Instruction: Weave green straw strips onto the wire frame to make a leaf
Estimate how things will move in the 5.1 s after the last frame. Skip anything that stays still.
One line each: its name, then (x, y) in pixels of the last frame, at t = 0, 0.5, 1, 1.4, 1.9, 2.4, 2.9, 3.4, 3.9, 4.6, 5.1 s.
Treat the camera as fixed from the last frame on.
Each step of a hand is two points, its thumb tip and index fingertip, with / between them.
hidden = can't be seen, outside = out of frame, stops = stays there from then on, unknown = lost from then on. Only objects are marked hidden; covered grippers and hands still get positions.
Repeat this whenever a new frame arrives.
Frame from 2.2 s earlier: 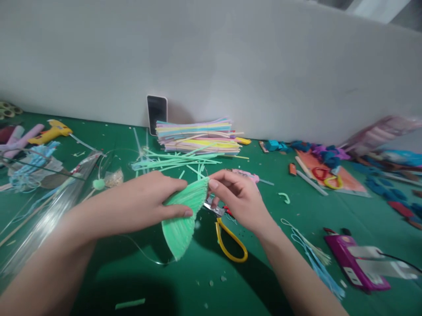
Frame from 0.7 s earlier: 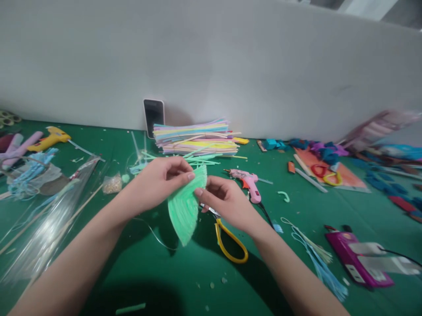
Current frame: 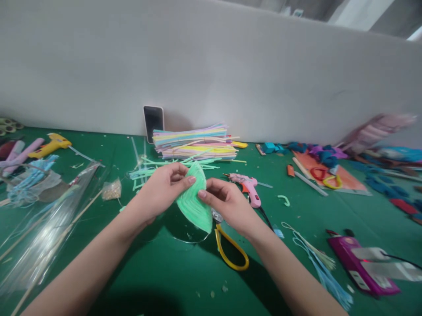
green woven leaf on a wire stem: (194, 199) (194, 196) (196, 193) (200, 188) (197, 174) (193, 172) (193, 171) (192, 171) (208, 160) (198, 142) (210, 146)
left hand: (199, 178)/(192, 178) (200, 180)/(191, 171) (198, 185)/(188, 182) (198, 201)/(199, 198) (196, 189)/(201, 181) (195, 180)/(198, 173) (194, 187)/(198, 173) (195, 177)/(200, 171) (189, 175)/(188, 172) (188, 171)/(186, 177) (199, 180)/(197, 185)
right hand: (196, 194)/(204, 199) (196, 190)/(201, 191) (198, 187)/(203, 187) (203, 180)/(206, 184) (197, 191)/(199, 182) (197, 192)/(195, 191) (205, 182)/(200, 187) (206, 180)/(200, 182) (221, 167)/(224, 172) (241, 156)/(221, 162) (209, 177)/(203, 171)

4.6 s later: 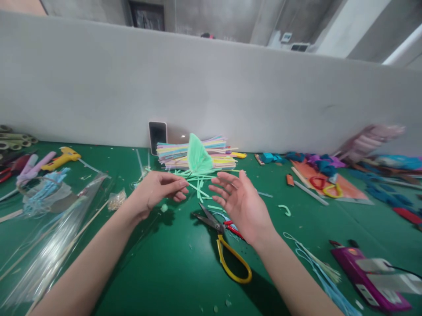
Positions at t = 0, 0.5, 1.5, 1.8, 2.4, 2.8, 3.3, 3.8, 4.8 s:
green woven leaf on a wire stem: (199, 156) (210, 160) (203, 176) (204, 177) (179, 199) (167, 187) (175, 182) (164, 171) (172, 180)
left hand: (191, 182)/(189, 188) (201, 191)/(199, 196) (206, 189)/(204, 187) (206, 191)/(206, 185) (170, 180)/(182, 181) (178, 192)/(176, 194) (183, 188)/(185, 185) (169, 158)/(166, 152) (187, 171)/(185, 162)
right hand: (238, 169)/(220, 174) (210, 189)/(204, 183) (211, 187)/(207, 195) (209, 189)/(206, 191) (194, 199)/(190, 195) (180, 188)/(182, 196) (185, 200)/(189, 203) (196, 177)/(201, 190) (191, 165)/(190, 174)

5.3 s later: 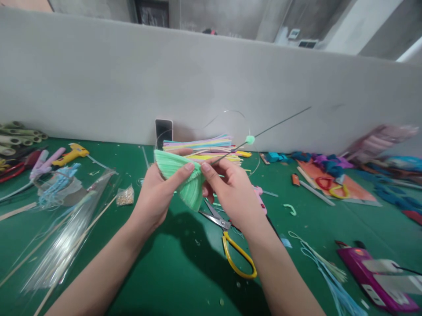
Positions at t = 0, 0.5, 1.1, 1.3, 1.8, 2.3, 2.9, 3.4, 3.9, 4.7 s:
green woven leaf on a wire stem: (184, 176) (183, 182) (181, 182) (181, 182) (186, 177) (191, 172) (157, 191) (159, 203) (168, 202) (178, 206)
left hand: (196, 165)/(192, 150) (189, 162)/(188, 154) (188, 159)/(188, 156) (187, 158)/(187, 157) (184, 155)/(189, 157) (174, 149)/(182, 155) (158, 145)/(161, 160) (156, 202)/(158, 196) (171, 196)/(170, 197) (181, 199)/(181, 199)
right hand: (201, 161)/(200, 169) (199, 163)/(199, 172) (198, 163)/(197, 173) (198, 163)/(196, 172) (202, 162)/(198, 169) (229, 146)/(214, 152) (236, 162)/(237, 167) (234, 227)/(234, 247) (208, 280)/(206, 303) (189, 295)/(189, 313)

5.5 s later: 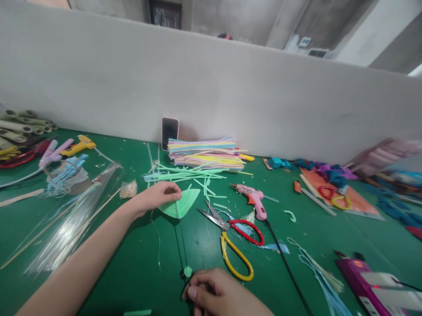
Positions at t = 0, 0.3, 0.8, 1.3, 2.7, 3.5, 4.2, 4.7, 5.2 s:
left hand: (184, 197)/(180, 198) (184, 200)/(180, 200) (186, 202)/(181, 204) (188, 194)/(181, 198) (185, 211)/(185, 221) (188, 220)/(186, 223) (184, 222)/(182, 225) stops
right hand: (184, 291)/(184, 305) (187, 280)/(186, 302) (185, 284)/(186, 303) (191, 275)/(187, 291) (226, 203)/(198, 204) (201, 219)/(201, 226) (195, 224)/(198, 230) (196, 224)/(200, 229) (193, 224)/(197, 231)

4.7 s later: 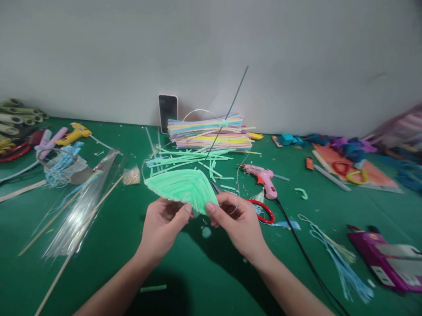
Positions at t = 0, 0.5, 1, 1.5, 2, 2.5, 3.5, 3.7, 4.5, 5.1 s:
left hand: (191, 204)/(190, 207) (189, 206)/(189, 206) (192, 206)/(191, 207) (191, 206)/(191, 205) (190, 206)/(190, 214) (195, 207)/(193, 210) (196, 208)/(195, 211) (195, 207)/(194, 211) (201, 211)/(200, 212) (199, 213)/(199, 219)

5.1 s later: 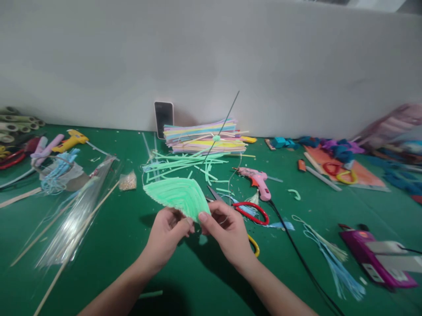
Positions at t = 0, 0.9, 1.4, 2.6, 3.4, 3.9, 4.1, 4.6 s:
left hand: (194, 216)/(194, 222) (194, 218)/(192, 220) (196, 214)/(194, 218) (199, 214)/(199, 219) (199, 215)/(198, 218) (200, 210)/(198, 219) (200, 213)/(198, 219) (204, 217)/(203, 219)

